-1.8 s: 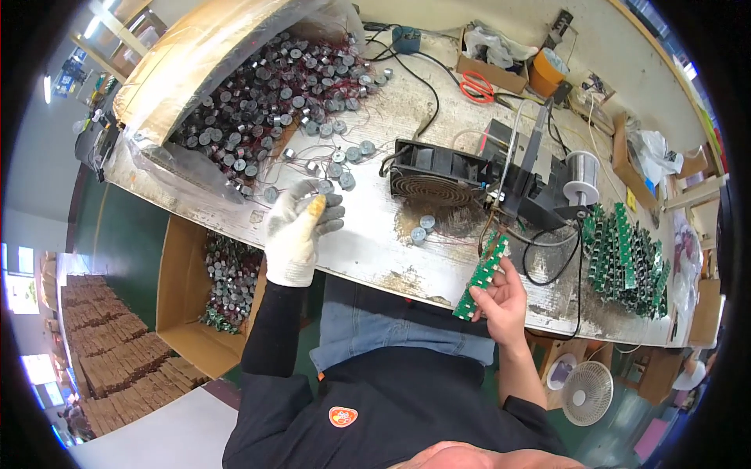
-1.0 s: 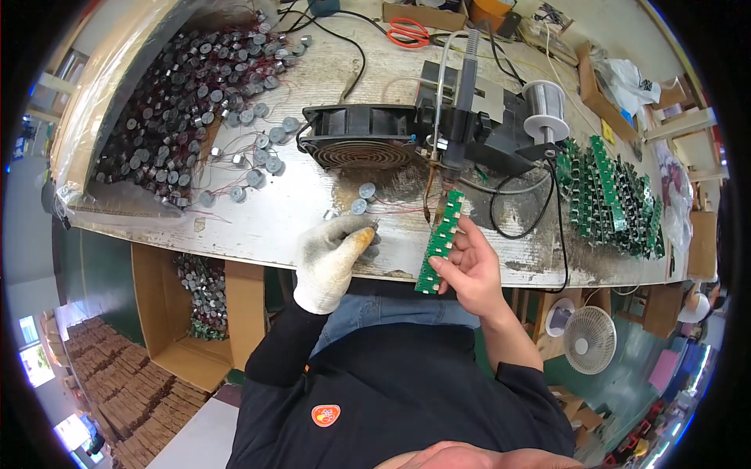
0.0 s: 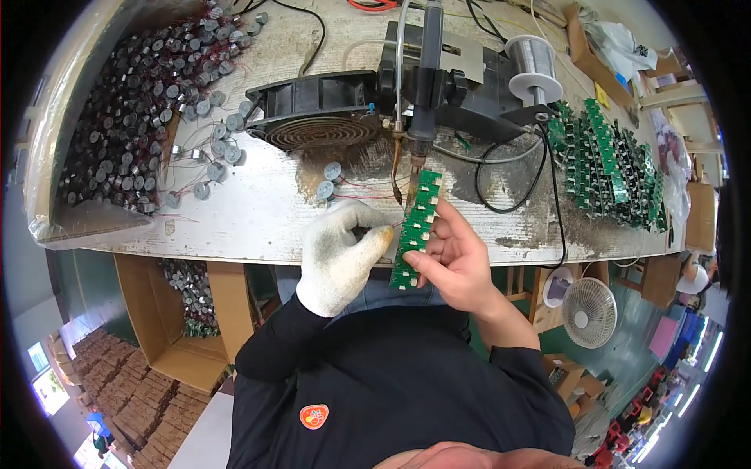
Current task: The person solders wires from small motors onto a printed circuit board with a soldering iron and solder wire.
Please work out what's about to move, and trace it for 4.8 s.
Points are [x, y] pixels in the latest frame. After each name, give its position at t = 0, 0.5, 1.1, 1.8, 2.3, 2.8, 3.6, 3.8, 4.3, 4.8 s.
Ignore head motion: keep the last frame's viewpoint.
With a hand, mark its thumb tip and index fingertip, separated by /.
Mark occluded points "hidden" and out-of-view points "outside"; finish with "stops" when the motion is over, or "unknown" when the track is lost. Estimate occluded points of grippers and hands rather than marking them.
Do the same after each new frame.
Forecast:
green circuit board strip: [417, 229] [419, 226] [417, 229] [417, 231] [414, 232] [435, 214] [429, 210] [428, 212] [424, 210] [420, 215]
small wired motor: [216, 171] [216, 171] [216, 171] [216, 171] [216, 171] [216, 171] [268, 200] [282, 207] [318, 226] hidden
left hand: [384, 233]/[384, 227] [389, 227]/[391, 229] [388, 228]/[390, 229] [387, 223]/[390, 225] [384, 224]/[385, 228] [290, 194]/[272, 174] [270, 198]/[264, 190] [254, 190]/[248, 189] [307, 207]/[314, 194] [382, 225]/[380, 228]
right hand: [413, 258]/[430, 196] [415, 256]/[433, 192] [414, 256]/[431, 195] [413, 261]/[433, 198] [412, 262]/[429, 198] [430, 237]/[448, 184] [423, 240]/[445, 182] [421, 241]/[443, 182] [417, 249]/[443, 181] [416, 257]/[440, 187]

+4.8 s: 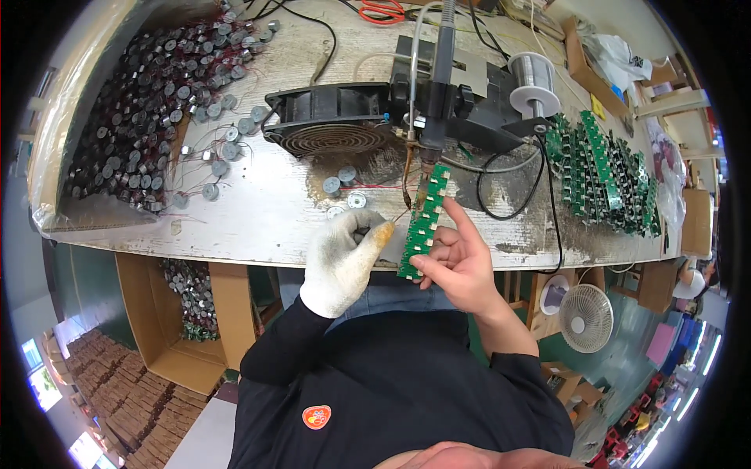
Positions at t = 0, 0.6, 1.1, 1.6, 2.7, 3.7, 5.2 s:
green circuit board strip: [424, 222] [426, 217] [426, 219] [425, 221] [432, 208] [438, 204] [427, 204]
small wired motor: [210, 191] [210, 191] [210, 191] [210, 191] [210, 191] [252, 184] [336, 213]
left hand: [388, 229]/[386, 233] [397, 220]/[395, 227] [396, 220]/[394, 226] [398, 227]/[393, 233] [376, 248]/[362, 210] [233, 180]/[230, 178] [395, 232]/[396, 228]

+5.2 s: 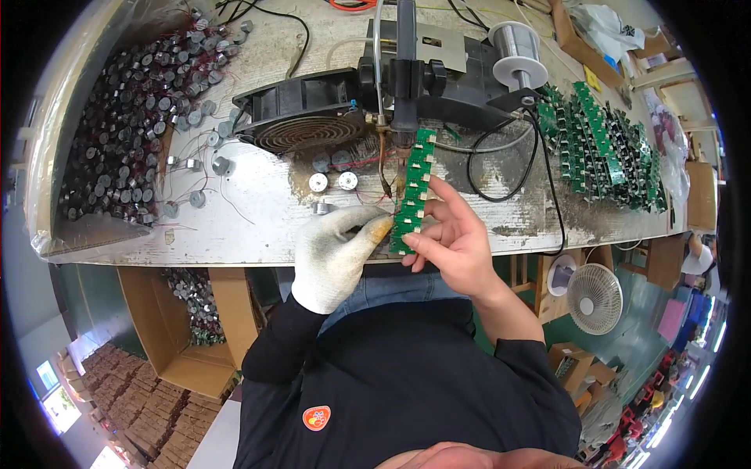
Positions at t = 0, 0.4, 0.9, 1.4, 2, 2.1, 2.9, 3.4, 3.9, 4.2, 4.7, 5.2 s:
green circuit board strip: [414, 191] [416, 189] [416, 184] [417, 188] [417, 191] [417, 191] [424, 184] [427, 180] [426, 182] [428, 182] [427, 182] hidden
small wired motor: [222, 166] [222, 166] [222, 166] [222, 166] [222, 166] [222, 166] [222, 166] [222, 166] [215, 172] [228, 189] [252, 218] [241, 213]
left hand: [382, 223]/[384, 218] [382, 228]/[382, 218] [380, 225]/[380, 215] [379, 227]/[380, 219] [380, 219]/[381, 218] [380, 219]/[381, 217] [358, 234]/[342, 201] [222, 201]/[213, 177] [230, 177]/[224, 164] [247, 205]/[246, 194] [261, 232]/[260, 195] [231, 207]/[200, 185]
right hand: [413, 241]/[425, 177] [416, 239]/[428, 176] [415, 236]/[430, 171] [414, 238]/[430, 174] [414, 242]/[429, 177] [414, 242]/[429, 177] [419, 232]/[436, 172] [421, 224]/[438, 169] stops

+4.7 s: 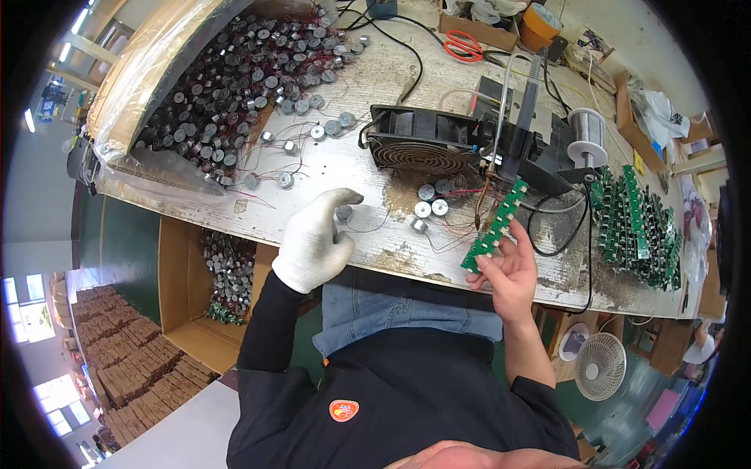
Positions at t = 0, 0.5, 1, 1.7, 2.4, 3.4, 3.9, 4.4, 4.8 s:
left hand: [343, 229]/[354, 197] [325, 198]/[304, 168] [349, 195]/[350, 181] [374, 219]/[376, 209] [452, 251]/[450, 248] [459, 240]/[460, 242] [460, 248]/[456, 248] [462, 248]/[459, 247] [439, 258]/[435, 239]

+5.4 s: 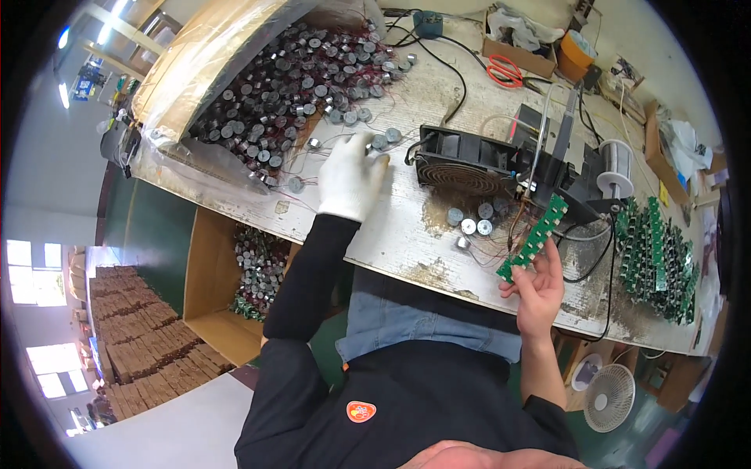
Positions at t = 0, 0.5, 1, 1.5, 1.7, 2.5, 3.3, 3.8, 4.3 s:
small wired motor: [379, 142] [382, 162] [382, 181] [381, 205] [394, 234] hidden hidden hidden hidden
left hand: [383, 160]/[371, 143] [384, 172]/[378, 160] [379, 208]/[375, 199] [375, 194]/[368, 186] [396, 211]/[392, 198] [483, 270]/[481, 267] [491, 260]/[486, 259] stops

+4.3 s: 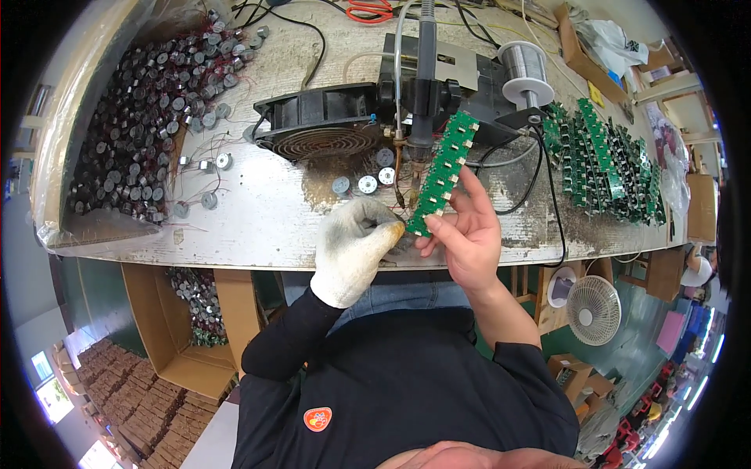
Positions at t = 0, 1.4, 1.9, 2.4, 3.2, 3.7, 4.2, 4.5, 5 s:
green circuit board strip: [444, 175] [457, 271] [336, 293] [222, 192] [203, 189] [212, 180] [214, 180] [216, 180] [225, 176]
left hand: [396, 225]/[394, 224] [426, 270]/[431, 252] [363, 318]/[355, 295] [235, 201]/[248, 186] [200, 208]/[205, 185] [196, 203]/[203, 181] [193, 207]/[200, 185] [190, 208]/[200, 186] [201, 203]/[207, 180]
right hand: [433, 222]/[457, 164] [449, 314]/[468, 254] [409, 265]/[404, 267] [276, 176]/[269, 181] [214, 176]/[209, 183] [211, 174]/[211, 172] [212, 169]/[209, 180] [211, 180]/[210, 181] [212, 184]/[211, 184]

